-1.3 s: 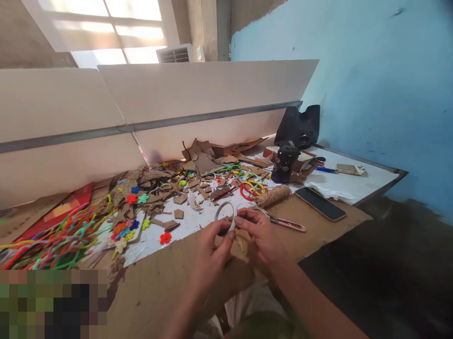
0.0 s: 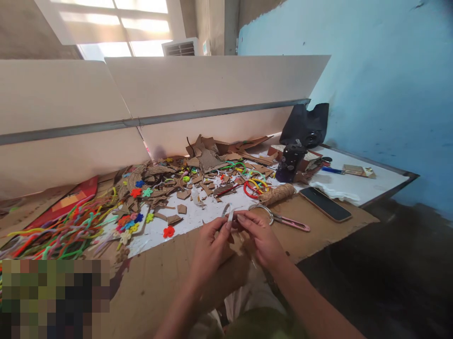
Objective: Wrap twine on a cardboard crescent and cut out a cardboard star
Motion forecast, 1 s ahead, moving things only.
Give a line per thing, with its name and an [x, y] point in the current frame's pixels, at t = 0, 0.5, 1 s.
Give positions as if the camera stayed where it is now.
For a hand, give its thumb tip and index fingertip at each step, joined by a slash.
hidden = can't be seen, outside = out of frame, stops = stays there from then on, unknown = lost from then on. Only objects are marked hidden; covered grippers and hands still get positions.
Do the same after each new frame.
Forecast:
thin tape roll: [227, 216] [215, 219] [214, 219]
left hand: [233, 221]/[237, 230] [217, 213]/[222, 224] [212, 212]/[220, 221]
right hand: [237, 217]/[232, 216] [296, 227]/[285, 217] [295, 221]/[293, 215]

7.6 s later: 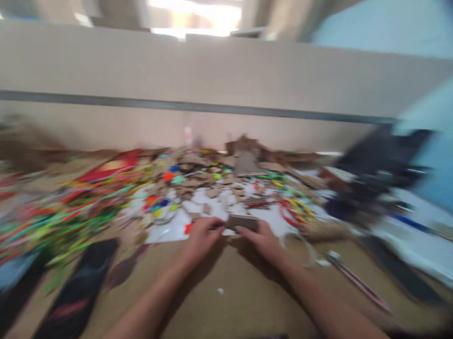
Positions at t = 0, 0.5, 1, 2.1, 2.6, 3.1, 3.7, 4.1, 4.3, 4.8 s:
small cardboard square: [241, 224] [236, 214] [219, 209] [219, 220] [220, 225] [215, 224] [221, 233] [222, 236] [221, 236] [233, 228]
red and yellow scissors: [293, 212] [293, 212] [296, 206] [322, 177] [272, 198] [256, 212] [246, 230] [245, 231] [244, 230] [254, 213]
left hand: [226, 228]/[227, 229] [236, 220]/[230, 213] [217, 208]/[210, 201] [220, 213]/[216, 208] [216, 213]/[213, 213] [213, 211]/[213, 213] [223, 223]/[221, 224] [222, 224]/[223, 226] [222, 225]/[222, 225] [228, 228]/[235, 228]
right hand: [238, 229]/[233, 225] [235, 228]/[230, 212] [312, 207]/[304, 205] [326, 175]/[329, 163] [275, 201]/[266, 194] [263, 224]/[249, 210] [243, 248]/[234, 228] [237, 244]/[229, 230] [235, 243]/[230, 230] [245, 220]/[246, 207]

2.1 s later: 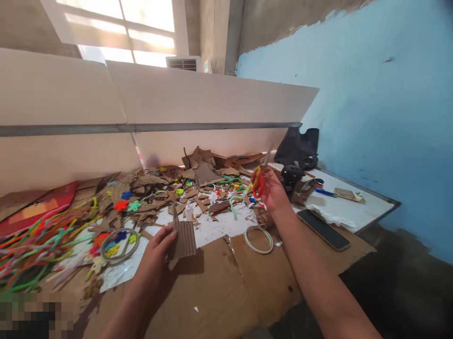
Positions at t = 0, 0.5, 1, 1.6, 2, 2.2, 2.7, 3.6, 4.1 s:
small cardboard square: [183, 239] [184, 244] [179, 245] [185, 253] [186, 256] [185, 256] [196, 243] [203, 242] [202, 250]
red and yellow scissors: [260, 177] [231, 203] [219, 220] [213, 240] [213, 241] [212, 241] [219, 221] [221, 224] [214, 228]
left hand: [182, 233]/[179, 228] [178, 234]/[176, 234] [175, 233]/[176, 234] [185, 242]/[184, 243] [184, 243]/[187, 245] [184, 244]/[186, 244] [191, 245]/[196, 243] [203, 250]/[205, 241] [203, 248]/[205, 238]
right hand: [261, 176]/[261, 165] [229, 206]/[222, 202] [219, 230]/[209, 220] [206, 260]/[198, 243] [201, 258]/[195, 246] [200, 258]/[195, 246] [206, 232]/[207, 218] [207, 241]/[208, 220] [209, 248]/[205, 225]

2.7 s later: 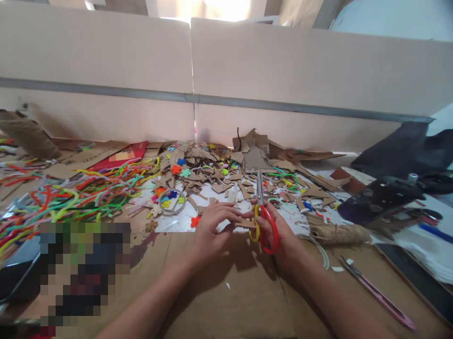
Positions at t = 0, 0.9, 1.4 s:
small cardboard square: [241, 224] [247, 226] [246, 233]
left hand: [236, 224]/[243, 224] [247, 234]/[247, 225] [249, 232]/[249, 223]
right hand: [254, 217]/[254, 204] [252, 227]/[256, 206] [256, 235]/[252, 210]

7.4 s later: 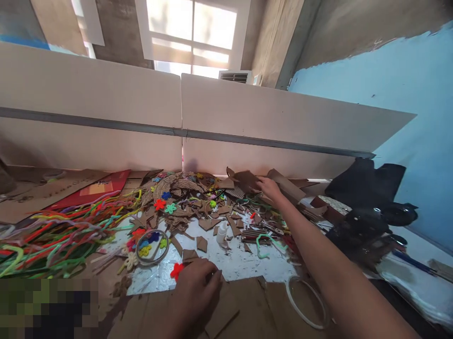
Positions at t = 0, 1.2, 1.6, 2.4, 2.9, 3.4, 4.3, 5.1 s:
small cardboard square: [222, 318] [222, 318] [222, 318] [222, 318] [222, 318] [223, 295] [271, 267] [271, 267]
large flat cardboard piece with torn edge: [246, 180] [255, 168] [255, 172] [244, 175] [238, 198] [193, 262] [231, 336] outside
pointed cardboard scrap: hidden hidden [277, 185] [270, 197] [268, 208] stops
left hand: [215, 271]/[216, 285] [214, 261]/[215, 266] [235, 199]/[232, 200] [246, 183]/[239, 180] [234, 215]/[228, 206] [184, 277]/[185, 244] [230, 337]/[223, 291] outside/[232, 338]
right hand: [252, 186]/[253, 181] [267, 173]/[264, 173] [270, 179]/[267, 178] [273, 195]/[271, 195] [269, 270]/[257, 253] [240, 313]/[229, 311] outside/[253, 329] outside

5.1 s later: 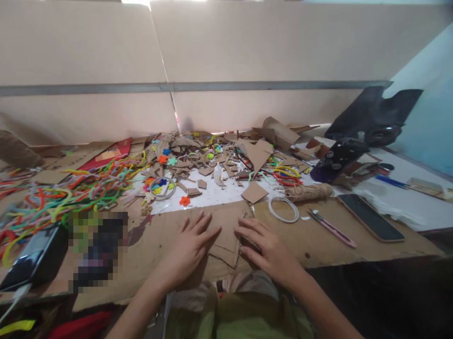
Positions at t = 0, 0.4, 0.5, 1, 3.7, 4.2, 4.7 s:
pink utility knife: [333, 229] [333, 229] [333, 229] [333, 229] [333, 229] [326, 220] [336, 223]
large flat cardboard piece with torn edge: [224, 239] [225, 225] stops
left hand: [206, 241]/[221, 230] [212, 239]/[223, 222] [217, 242]/[225, 224] [222, 247]/[228, 224] unknown
right hand: [242, 248]/[232, 234] [230, 248]/[229, 228] [231, 248]/[228, 228] [281, 224]/[276, 215] [285, 221]/[281, 217] [327, 222]/[320, 216] [337, 221]/[329, 221]

